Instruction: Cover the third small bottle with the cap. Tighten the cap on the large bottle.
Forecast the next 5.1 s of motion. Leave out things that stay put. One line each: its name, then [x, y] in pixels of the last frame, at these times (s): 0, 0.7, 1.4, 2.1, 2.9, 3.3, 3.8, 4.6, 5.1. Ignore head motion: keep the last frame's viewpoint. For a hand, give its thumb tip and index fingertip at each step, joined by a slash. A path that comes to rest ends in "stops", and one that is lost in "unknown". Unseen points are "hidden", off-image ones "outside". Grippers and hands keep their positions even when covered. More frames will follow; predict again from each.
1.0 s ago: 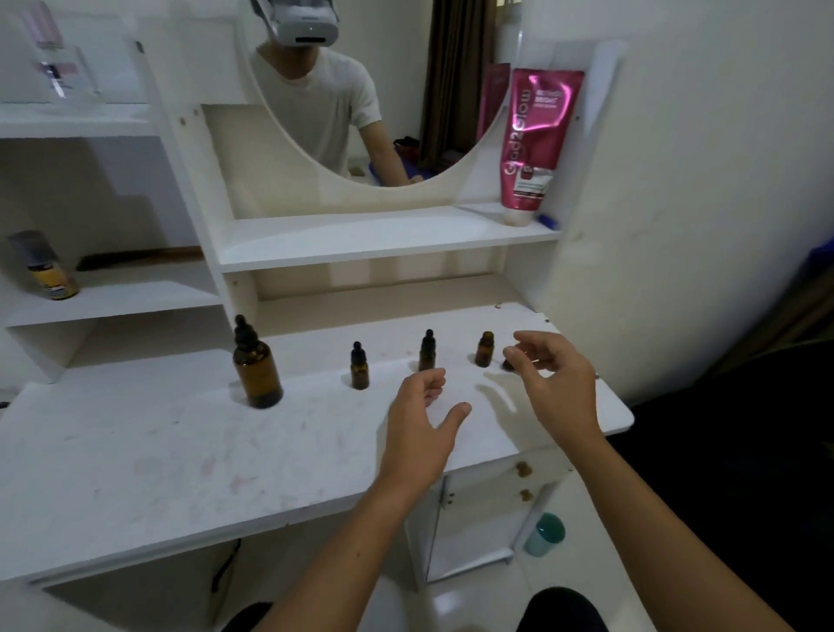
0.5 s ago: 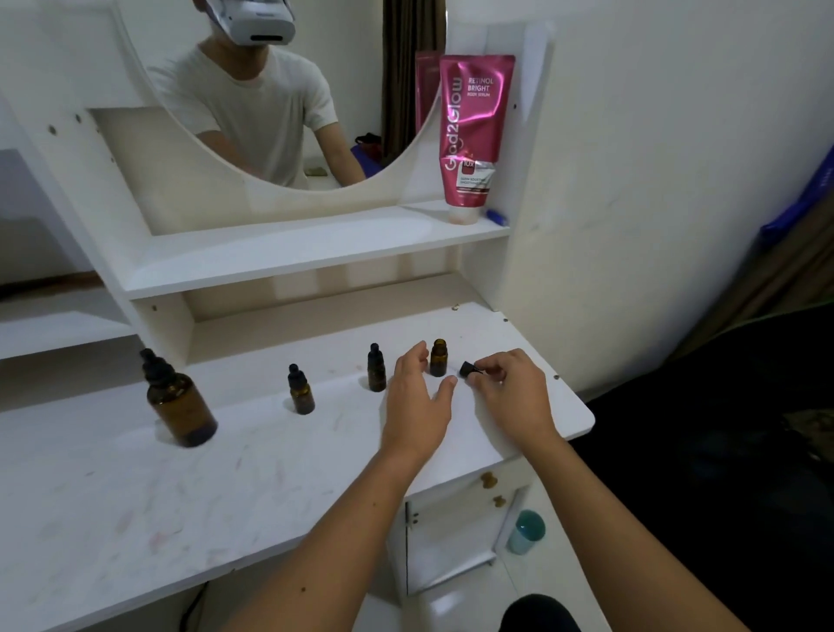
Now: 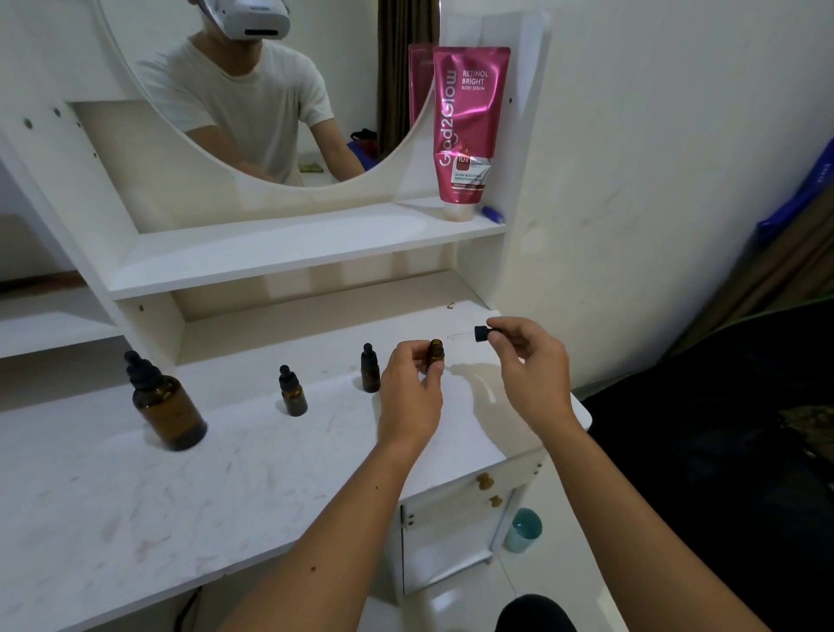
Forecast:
small black dropper cap: [483, 334] [436, 341] stops
left hand: [436, 361]/[430, 347] [431, 363]/[433, 352] [430, 362]/[431, 349] [433, 361]/[434, 349] [433, 361]/[430, 349] [431, 362]/[432, 350] [431, 385]/[415, 357] [175, 457]/[135, 443] [187, 424]/[165, 399]
right hand: [499, 336]/[491, 324] [448, 337]/[430, 328] [434, 345]/[443, 339] [441, 342]/[436, 328] [445, 344]/[434, 339] [438, 347]/[440, 340] [444, 348]/[451, 326] [177, 376]/[173, 347] [140, 379]/[148, 356]

